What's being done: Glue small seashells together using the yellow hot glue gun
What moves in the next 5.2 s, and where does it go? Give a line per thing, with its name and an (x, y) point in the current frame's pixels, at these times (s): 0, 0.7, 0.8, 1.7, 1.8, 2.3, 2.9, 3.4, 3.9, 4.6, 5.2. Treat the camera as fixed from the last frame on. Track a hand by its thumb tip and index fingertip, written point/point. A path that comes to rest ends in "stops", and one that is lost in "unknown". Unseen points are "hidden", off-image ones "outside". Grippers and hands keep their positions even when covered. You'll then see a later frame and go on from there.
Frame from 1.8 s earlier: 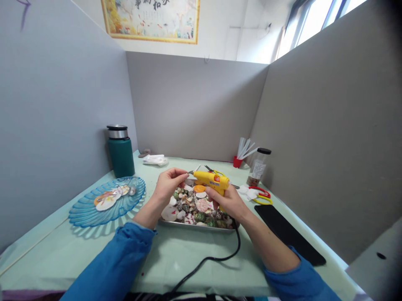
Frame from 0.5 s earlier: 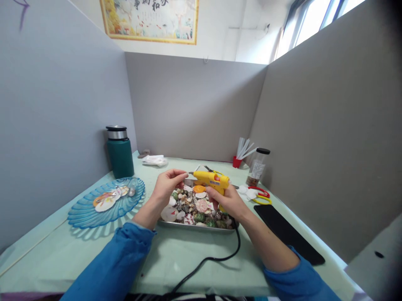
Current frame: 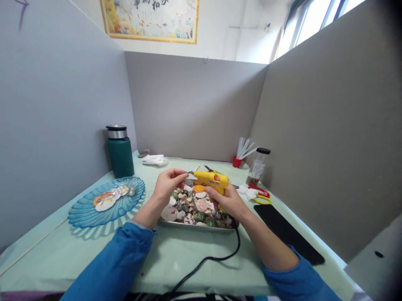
yellow hot glue gun: (212, 181) (212, 181) (212, 181) (214, 180) (214, 180) (222, 173) (212, 181) (207, 185) (203, 189) stops
right hand: (206, 189)/(206, 194) (206, 189)/(206, 194) (207, 188)/(205, 193) (208, 187)/(207, 195) (207, 187)/(207, 195) (216, 178)/(210, 185) (206, 190)/(205, 193) (204, 194)/(204, 187) (206, 198)/(202, 188) (209, 196)/(204, 186) (209, 196)/(204, 186)

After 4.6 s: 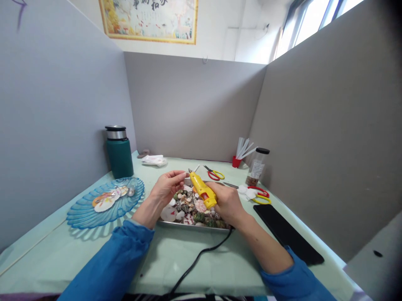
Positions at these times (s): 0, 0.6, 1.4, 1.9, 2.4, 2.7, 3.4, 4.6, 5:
yellow hot glue gun: (203, 189) (203, 190) (214, 194) (210, 201) stops
small brown seashell: hidden hidden hidden hidden hidden (189, 184) (193, 175) stops
right hand: (208, 197)/(203, 187) (209, 196)/(203, 187) (216, 203)/(216, 193) (198, 196)/(198, 198) (186, 198)/(186, 199) (191, 186)/(191, 192) (194, 175)/(196, 175) (198, 174)/(196, 173) (198, 174)/(196, 175)

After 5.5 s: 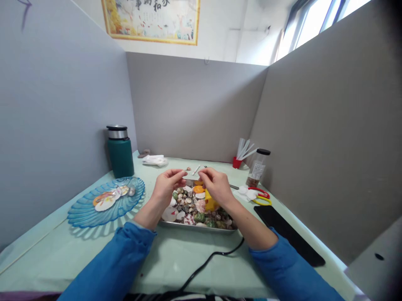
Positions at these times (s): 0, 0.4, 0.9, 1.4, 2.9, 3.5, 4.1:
small brown seashell: (189, 169) (183, 166) (185, 167) (191, 171) hidden (192, 170) (195, 175)
left hand: (186, 172)/(185, 172) (181, 169)/(179, 169) (183, 169)/(181, 170) (189, 173)/(187, 174) (195, 179)/(194, 179) (190, 175)/(189, 173) (194, 178)/(191, 172)
right hand: (200, 175)/(198, 177) (187, 201)/(189, 203) (194, 178)/(191, 178) (199, 173)/(197, 172) (197, 177)/(195, 176) (198, 176)/(197, 176) (197, 177)/(199, 179)

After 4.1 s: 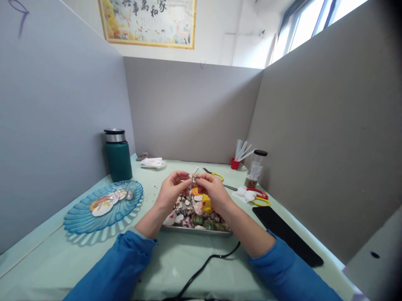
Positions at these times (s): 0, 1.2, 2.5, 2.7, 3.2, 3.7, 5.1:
left hand: (193, 181)/(189, 175) (190, 178)/(191, 174) (191, 178)/(191, 171) (192, 179)/(192, 174) (193, 180)/(192, 175) (191, 181)/(191, 178) (194, 185)/(191, 183)
right hand: (195, 179)/(197, 182) (197, 178)/(195, 175) (197, 179)/(196, 174) (198, 178)/(195, 175) (198, 179)/(195, 176) (194, 182)/(193, 179) (195, 184)/(192, 182)

